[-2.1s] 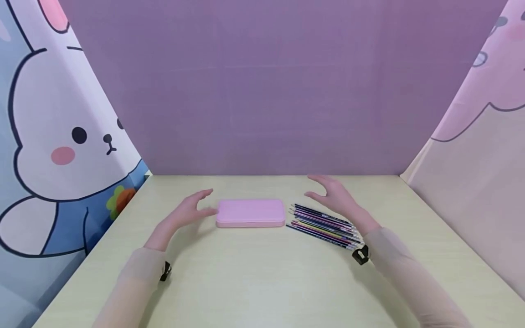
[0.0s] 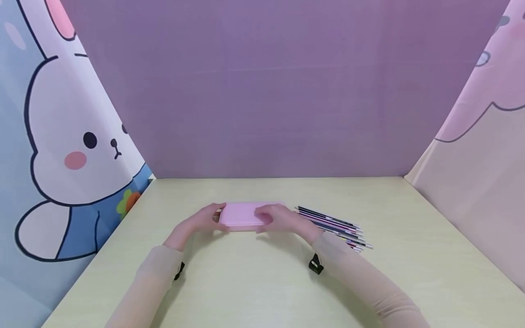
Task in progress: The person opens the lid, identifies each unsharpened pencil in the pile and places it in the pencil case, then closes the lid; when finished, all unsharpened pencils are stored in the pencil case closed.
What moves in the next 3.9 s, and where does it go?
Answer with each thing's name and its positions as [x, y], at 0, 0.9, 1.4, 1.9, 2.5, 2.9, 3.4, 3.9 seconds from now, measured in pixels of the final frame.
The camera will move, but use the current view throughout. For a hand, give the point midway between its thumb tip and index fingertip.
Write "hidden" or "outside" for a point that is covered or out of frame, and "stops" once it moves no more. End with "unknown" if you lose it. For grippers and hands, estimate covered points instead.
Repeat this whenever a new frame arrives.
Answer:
right hand: [254, 222] [254, 213] [254, 214] [256, 214] stops

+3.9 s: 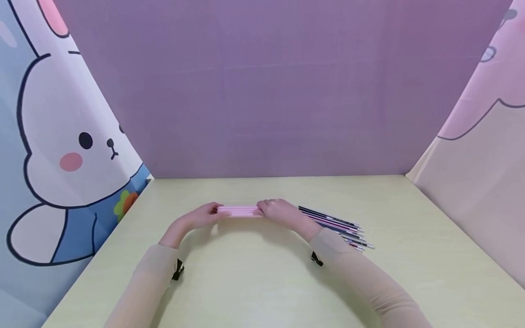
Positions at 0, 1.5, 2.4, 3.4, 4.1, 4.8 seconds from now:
pink plastic pencil case: [249, 211] [250, 211] [251, 212] [255, 216] [255, 218] [250, 223]
left hand: [223, 211] [223, 211] [224, 212] [224, 215] [227, 223] [221, 226]
right hand: [257, 212] [257, 210] [260, 206] [280, 189] [282, 207] [278, 217]

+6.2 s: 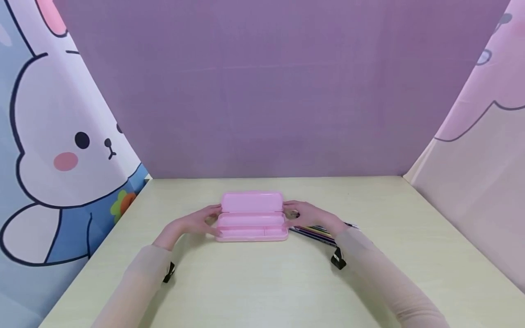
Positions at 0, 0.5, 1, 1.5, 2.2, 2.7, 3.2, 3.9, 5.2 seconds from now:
dark unsharpened pencil: [327, 214] [327, 214] [327, 214] [327, 214] [327, 214] [327, 213] [330, 210] [316, 202] [267, 204]
right hand: [281, 215] [291, 204] [310, 199] [324, 207] [333, 215] [335, 216] [338, 215] [325, 207] [279, 206]

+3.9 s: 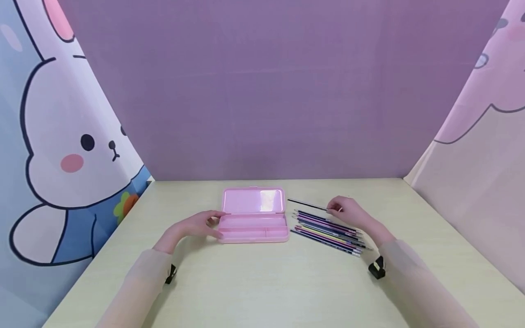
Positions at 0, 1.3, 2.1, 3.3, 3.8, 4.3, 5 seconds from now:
dark unsharpened pencil: [317, 207] [267, 208] [257, 213] [252, 219] stops
right hand: [326, 212] [279, 209] [268, 213] [261, 219] [262, 217] [274, 208] [298, 206]

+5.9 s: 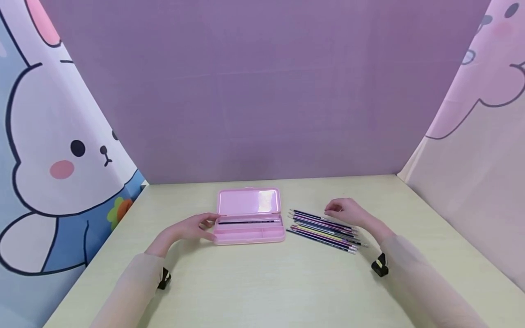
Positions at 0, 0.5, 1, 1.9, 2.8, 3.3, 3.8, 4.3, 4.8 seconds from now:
blue striped unsharpened pencil: [322, 219] [322, 219] [323, 219] [326, 214] [309, 208] [296, 207] [278, 209] [260, 209] [251, 217]
right hand: [325, 214] [331, 220] [333, 223] [335, 219] [321, 212] [307, 210] [291, 210] [273, 210] [264, 216]

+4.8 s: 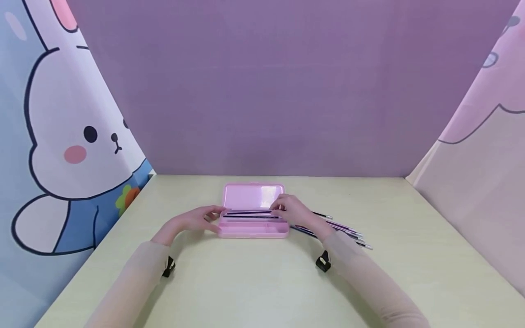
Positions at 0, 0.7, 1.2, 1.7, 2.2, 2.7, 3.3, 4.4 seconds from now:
right hand: [269, 212] [265, 218] [264, 219] [267, 212] [275, 207] [289, 206] [311, 208] [338, 223]

